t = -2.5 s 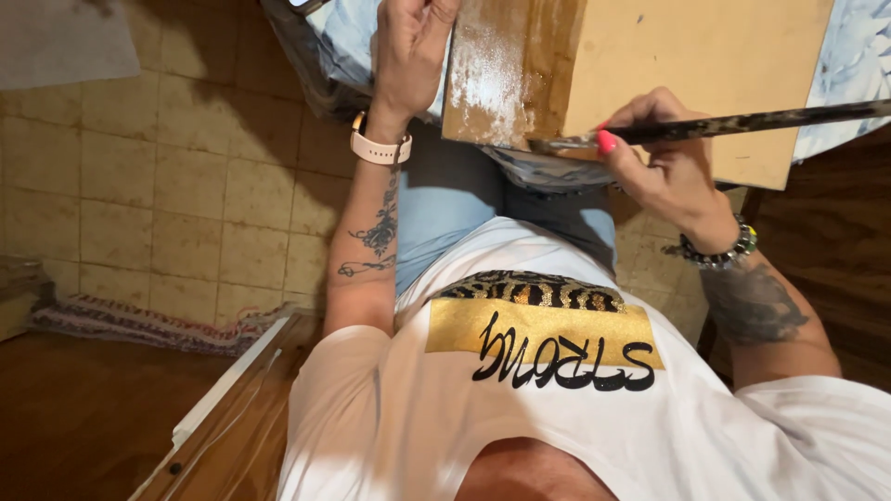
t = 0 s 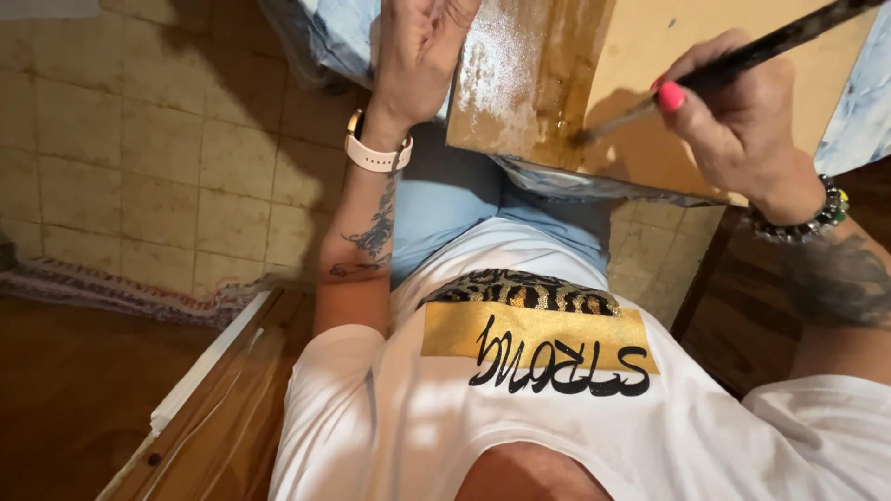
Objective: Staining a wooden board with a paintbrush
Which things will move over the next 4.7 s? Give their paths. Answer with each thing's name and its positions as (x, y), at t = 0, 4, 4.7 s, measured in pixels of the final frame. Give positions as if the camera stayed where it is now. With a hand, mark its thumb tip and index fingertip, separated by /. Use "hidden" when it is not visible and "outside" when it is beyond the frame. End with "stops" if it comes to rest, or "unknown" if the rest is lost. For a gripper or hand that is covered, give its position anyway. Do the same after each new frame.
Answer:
long black-handled paintbrush: (738, 60) (712, 194) (771, 33)
right hand: (661, 89)/(658, 80) (599, 179)/(600, 168) (668, 68)/(669, 67)

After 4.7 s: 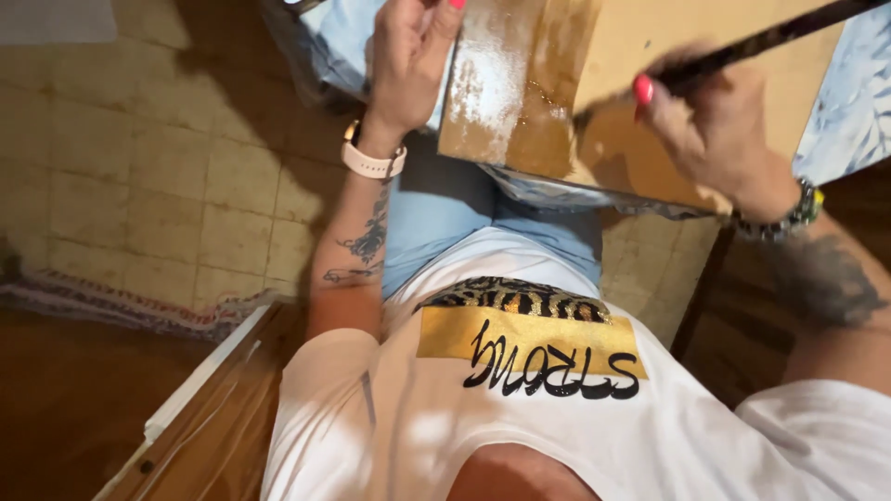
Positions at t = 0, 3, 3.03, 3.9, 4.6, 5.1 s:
long black-handled paintbrush: (731, 54) outside outside (719, 90) outside outside
left hand: outside/(460, 14) outside outside outside outside outside

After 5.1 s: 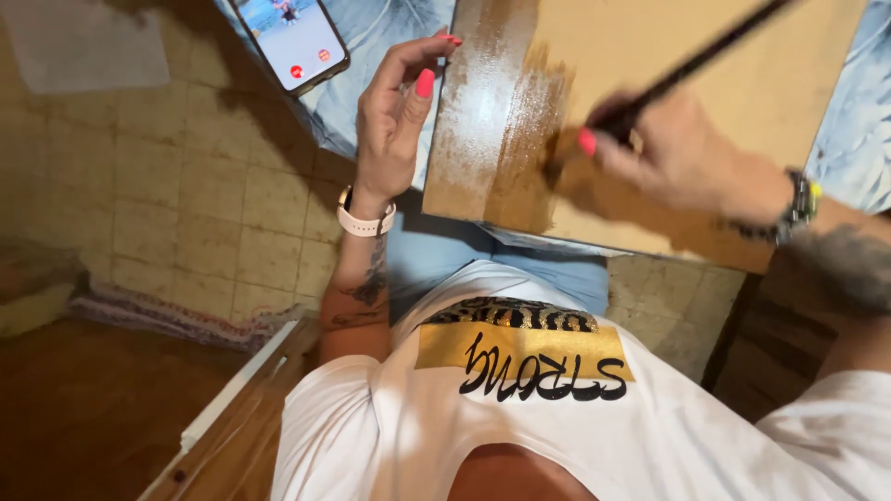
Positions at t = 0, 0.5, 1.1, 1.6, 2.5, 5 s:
long black-handled paintbrush: (675, 77) (648, 47) (586, 239) outside outside outside
right hand: (585, 132)/(591, 145) (586, 116)/(585, 127) (518, 233)/(525, 232) (571, 15)/(573, 40) outside outside

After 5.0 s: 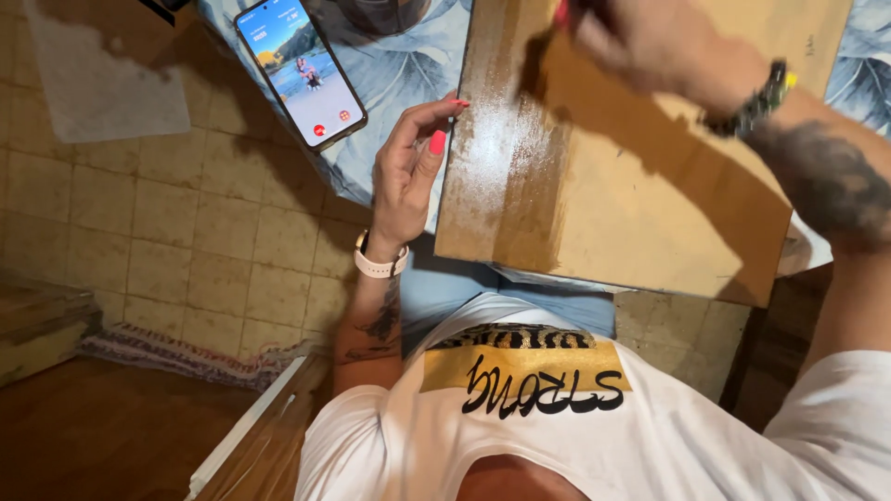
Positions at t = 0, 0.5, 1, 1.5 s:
long black-handled paintbrush: (585, 6) (649, 34) (633, 42) (620, 56)
right hand: (569, 17)/(578, 38) (585, 67)/(589, 73) (582, 73)/(582, 77) (567, 96)/(567, 102)

